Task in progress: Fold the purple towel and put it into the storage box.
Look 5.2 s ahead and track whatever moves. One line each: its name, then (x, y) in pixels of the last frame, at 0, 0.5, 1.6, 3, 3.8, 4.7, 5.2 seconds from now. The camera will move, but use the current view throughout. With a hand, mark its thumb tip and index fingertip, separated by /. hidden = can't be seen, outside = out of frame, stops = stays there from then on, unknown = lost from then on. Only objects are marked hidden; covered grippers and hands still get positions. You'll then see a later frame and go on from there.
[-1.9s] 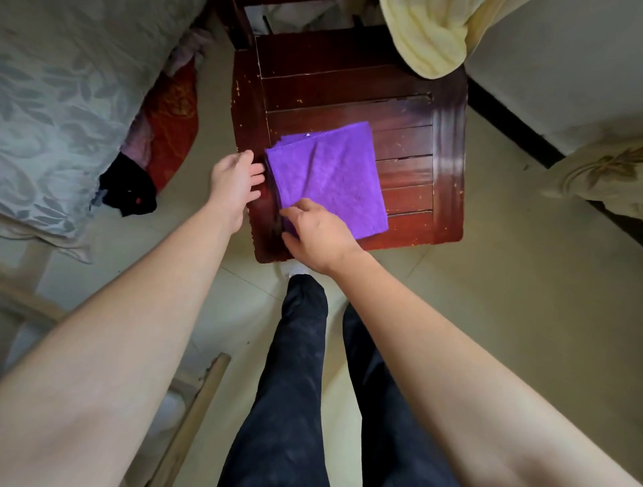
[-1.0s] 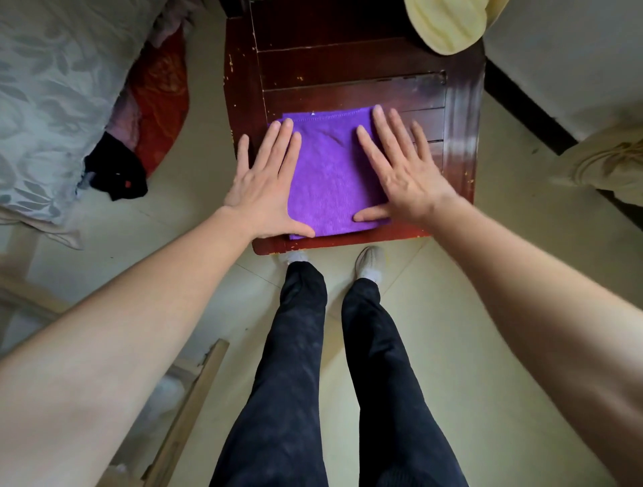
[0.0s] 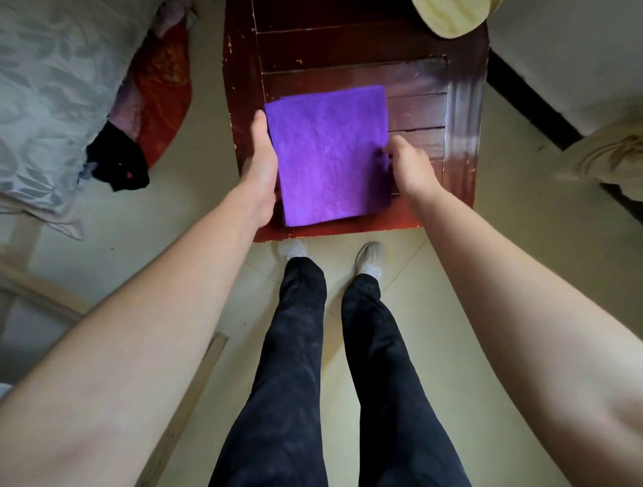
purple towel: (331, 156) (353, 172) hidden outside outside outside outside
left hand: (259, 105)/(287, 145) (268, 133)/(320, 160) unknown
right hand: (383, 147)/(377, 159) (416, 151)/(408, 170) unknown

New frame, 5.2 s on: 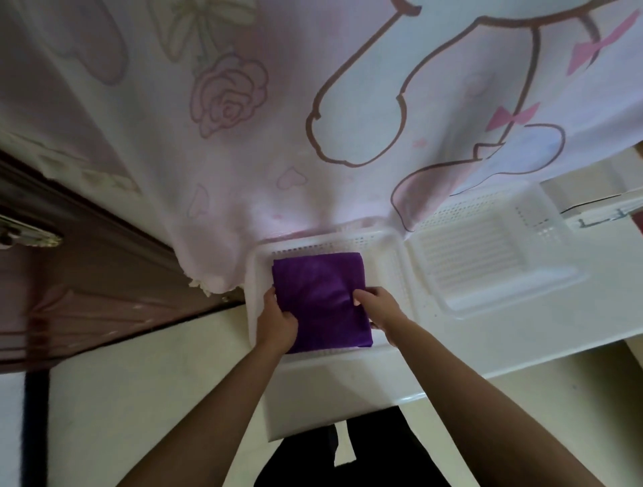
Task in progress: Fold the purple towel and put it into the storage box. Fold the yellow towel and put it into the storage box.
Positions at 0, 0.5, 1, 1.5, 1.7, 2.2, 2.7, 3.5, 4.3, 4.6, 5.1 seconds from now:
purple towel: (321, 302) (333, 314) (333, 314) (333, 314) (333, 314) hidden hidden hidden hidden hidden hidden
left hand: (283, 315)/(278, 283) (290, 343)/(299, 275) (310, 303)/(312, 243) unknown
right hand: (353, 300)/(354, 299) (347, 330)/(346, 251) (395, 321)/(396, 262) unknown

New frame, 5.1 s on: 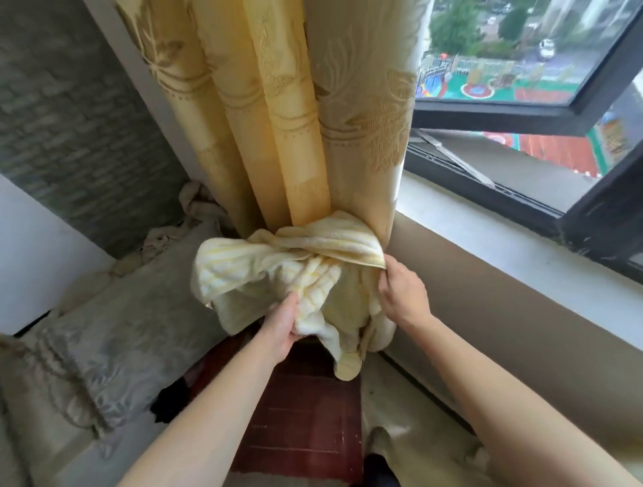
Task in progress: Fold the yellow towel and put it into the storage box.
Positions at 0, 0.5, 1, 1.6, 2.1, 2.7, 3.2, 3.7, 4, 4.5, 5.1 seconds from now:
yellow striped towel: (301, 276) (256, 374) (262, 427) (273, 439) (272, 439) (255, 471) (273, 462) outside outside (273, 484) outside
left hand: (298, 294)/(306, 294) (188, 454)/(185, 460) (158, 456)/(167, 449) (207, 431)/(236, 434) outside/(221, 465) (215, 459)/(218, 454) (186, 456)/(184, 448) outside (157, 468)/(159, 476) outside/(5, 463) outside
right hand: (385, 267)/(379, 260) (326, 458)/outside (326, 481)/outside outside outside/(298, 473) outside outside outside outside outside/(528, 439) outside

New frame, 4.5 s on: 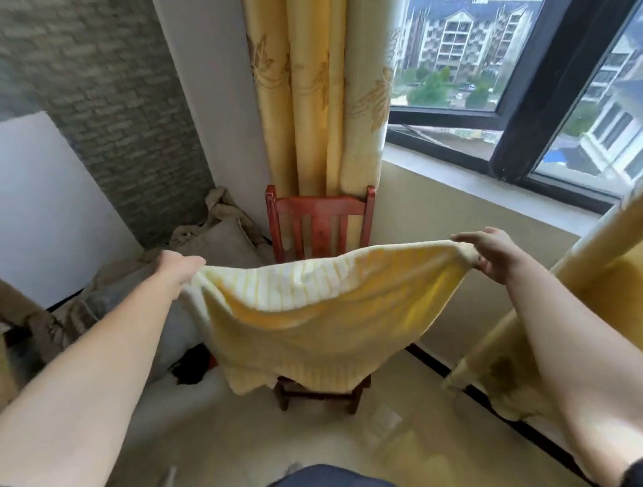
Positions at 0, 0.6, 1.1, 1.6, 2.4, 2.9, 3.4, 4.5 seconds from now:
yellow striped towel: (321, 316) (414, 364) (425, 382) (413, 376) (357, 349) (366, 347) (369, 364) (348, 322)
left hand: (207, 261)/(177, 260) (338, 255)/(326, 237) (283, 283)/(278, 270) (222, 296)/(227, 291) (217, 247)/(213, 234) (222, 252)/(213, 254) (292, 244)/(273, 261) (308, 258)/(310, 270)
right hand: (445, 241)/(470, 235) (515, 292)/(525, 261) (594, 319)/(585, 283) outside/(641, 289) (579, 316)/(603, 286) (601, 305)/(610, 300) (486, 276)/(490, 284) (416, 237)/(416, 252)

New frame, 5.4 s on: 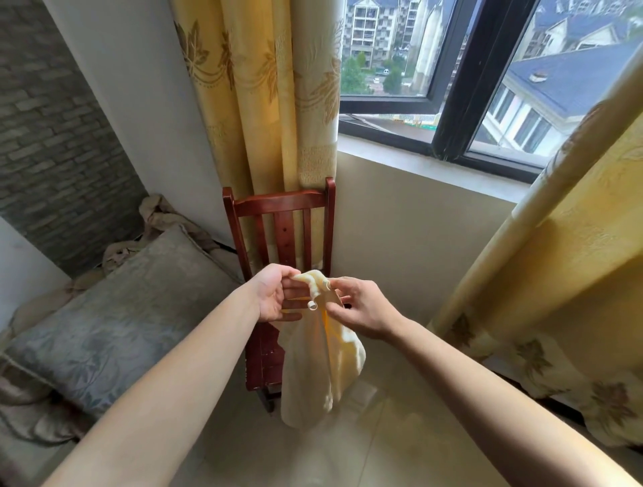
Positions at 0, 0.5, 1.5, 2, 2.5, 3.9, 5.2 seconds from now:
yellow striped towel: (320, 351) (316, 346) (343, 319) (349, 299) (317, 254) (281, 263) (284, 233)
left hand: (300, 279)/(315, 289) (300, 275)/(318, 288) (288, 312)/(293, 300) (280, 239)/(276, 229) (229, 204)/(220, 196) (179, 223)/(183, 214) (213, 230)/(213, 225)
right hand: (325, 301)/(322, 294) (328, 285)/(327, 286) (373, 242)/(369, 253) (439, 225)/(442, 233) (406, 196)/(399, 192) (368, 207)/(365, 202) (354, 219)/(352, 219)

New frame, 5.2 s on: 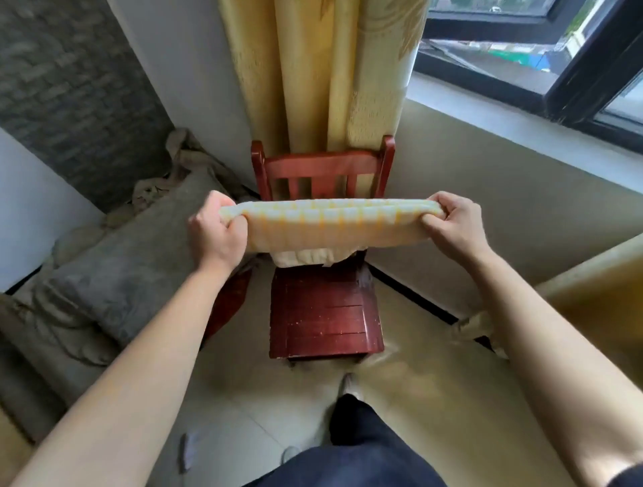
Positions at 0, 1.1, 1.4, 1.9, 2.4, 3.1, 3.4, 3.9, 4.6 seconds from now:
yellow striped towel: (327, 231) (323, 346) (323, 244) (326, 293) (322, 391) (324, 344) (323, 351) (321, 315) (320, 286)
left hand: (234, 221)/(235, 214) (232, 286)/(239, 282) (213, 190)/(220, 186) (227, 293)/(230, 286) (258, 417)/(265, 412) (269, 342)/(277, 337) (280, 345)/(284, 343) (275, 284)/(273, 281) (274, 278)/(278, 272)
right hand: (426, 219)/(422, 218) (419, 278)/(418, 271) (442, 186)/(443, 173) (433, 294)/(435, 279) (412, 410)/(402, 401) (376, 334)/(373, 329) (365, 340)/(368, 338) (365, 275)/(368, 275) (366, 276)/(366, 269)

